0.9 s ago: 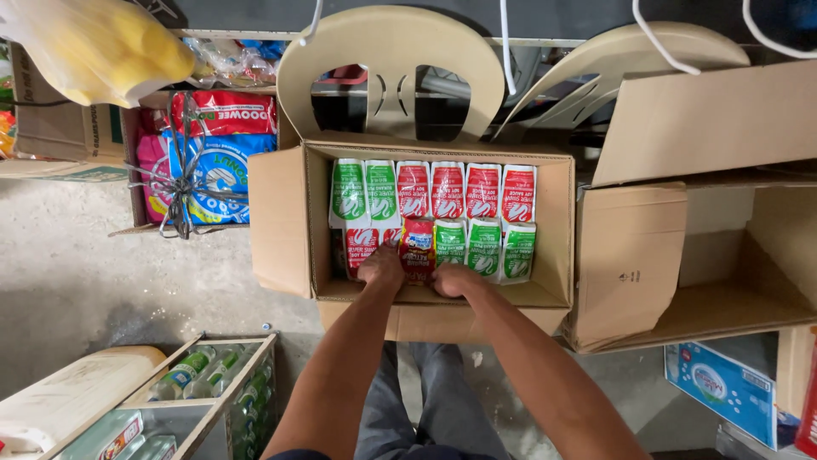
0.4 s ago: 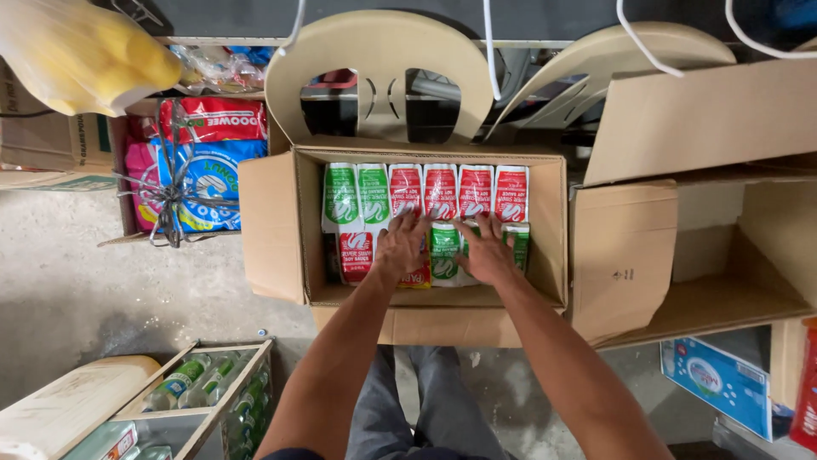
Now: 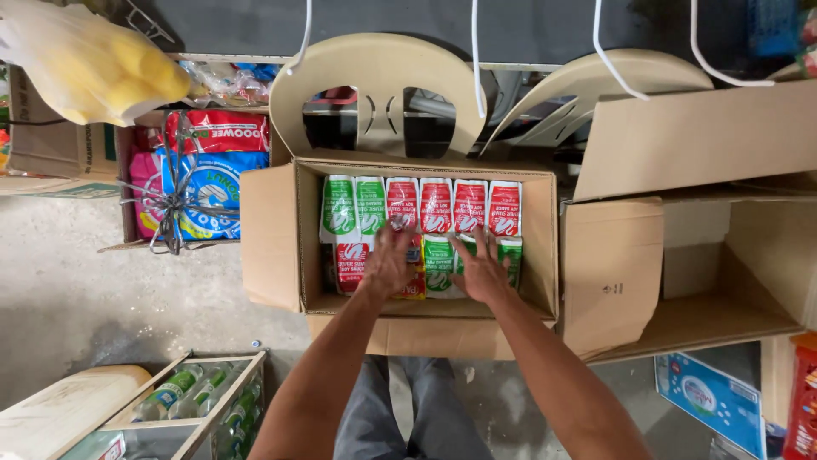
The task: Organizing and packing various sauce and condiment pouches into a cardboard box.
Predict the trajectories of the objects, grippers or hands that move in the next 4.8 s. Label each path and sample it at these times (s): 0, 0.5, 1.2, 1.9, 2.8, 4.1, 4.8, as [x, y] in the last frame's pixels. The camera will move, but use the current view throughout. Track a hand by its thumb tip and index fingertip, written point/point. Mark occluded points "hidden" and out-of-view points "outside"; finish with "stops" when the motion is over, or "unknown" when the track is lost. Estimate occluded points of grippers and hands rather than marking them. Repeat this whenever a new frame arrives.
red and yellow banana ketchup pouch: [412, 270] [389, 273] stops
left hand: [403, 262]/[407, 229] [388, 289]/[381, 264] [396, 325]/[393, 286] unknown
right hand: [449, 281]/[450, 236] [450, 295]/[447, 265] [421, 314]/[412, 270] unknown

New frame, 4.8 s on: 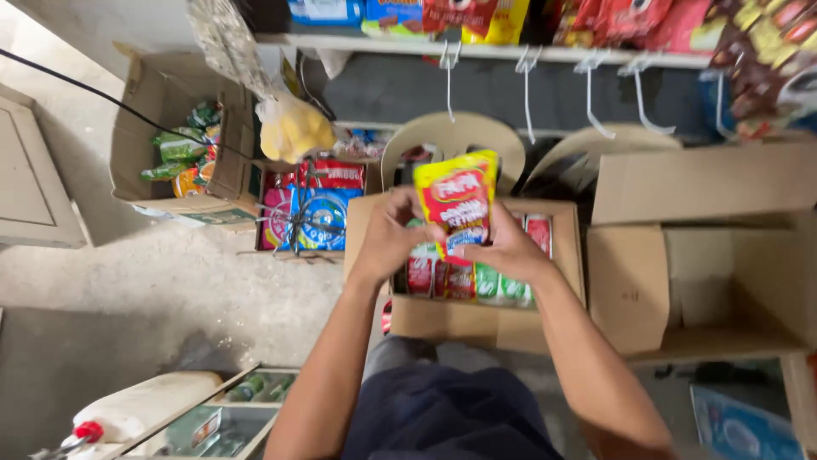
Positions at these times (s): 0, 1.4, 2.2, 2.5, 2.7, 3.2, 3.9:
red and yellow banana ketchup pouch: [460, 280] [460, 280] [476, 252] [480, 250] [481, 260] [477, 261] [471, 240]
red and yellow banana ketchup pouch: [460, 207] [451, 259] [450, 257] [454, 250] [453, 258] [450, 258] [448, 243]
left hand: [444, 229]/[431, 210] [440, 258]/[436, 250] [451, 249]/[456, 228] [439, 255]/[435, 242] [445, 272]/[441, 269] [458, 287]/[455, 291] [446, 256]/[456, 233]
right hand: [457, 248]/[458, 200] [465, 252]/[468, 243] [481, 256]/[477, 227] [471, 271]/[466, 266] [471, 293]/[468, 293] [471, 296]/[471, 297] [478, 255]/[475, 223]

